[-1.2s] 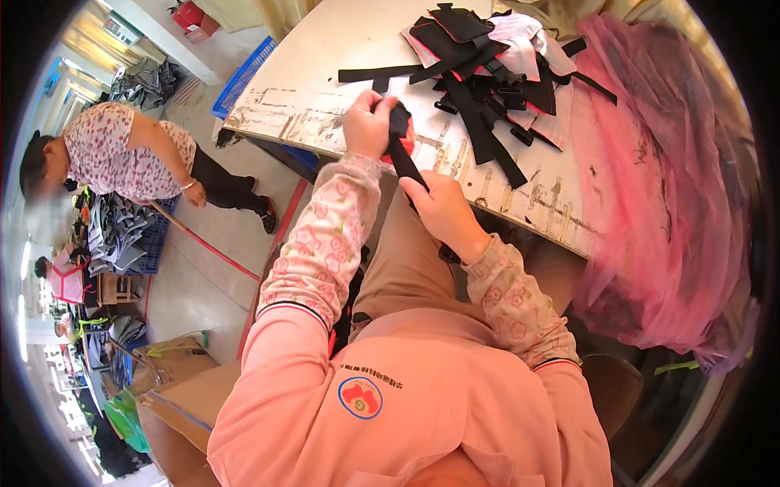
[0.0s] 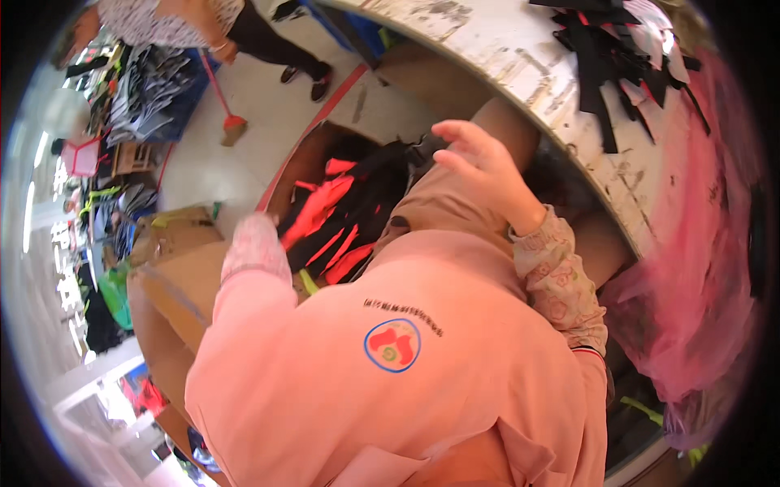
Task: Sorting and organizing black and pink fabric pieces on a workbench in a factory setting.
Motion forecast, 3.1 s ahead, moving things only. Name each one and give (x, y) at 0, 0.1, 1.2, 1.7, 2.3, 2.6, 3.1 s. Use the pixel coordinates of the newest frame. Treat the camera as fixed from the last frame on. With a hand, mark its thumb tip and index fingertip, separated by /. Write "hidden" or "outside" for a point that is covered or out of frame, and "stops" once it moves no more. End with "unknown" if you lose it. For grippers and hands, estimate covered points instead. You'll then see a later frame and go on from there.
pale pink fabric piece with black strap: hidden hidden (558, 84) (594, 114) (621, 141) (618, 157) (620, 164)
left hand: (265, 181)/(256, 187) (291, 204)/(284, 211) (522, 86)/(538, 61) (533, 63)/(528, 41) (574, 146)/(590, 133) (566, 197)/(605, 174) (583, 201)/(588, 193)
right hand: (439, 158)/(439, 132) (451, 151)/(452, 135) (592, 232)/(594, 218) (712, 241)/(714, 221) (566, 183)/(594, 147) (578, 207)/(599, 174) (584, 202)/(602, 183)

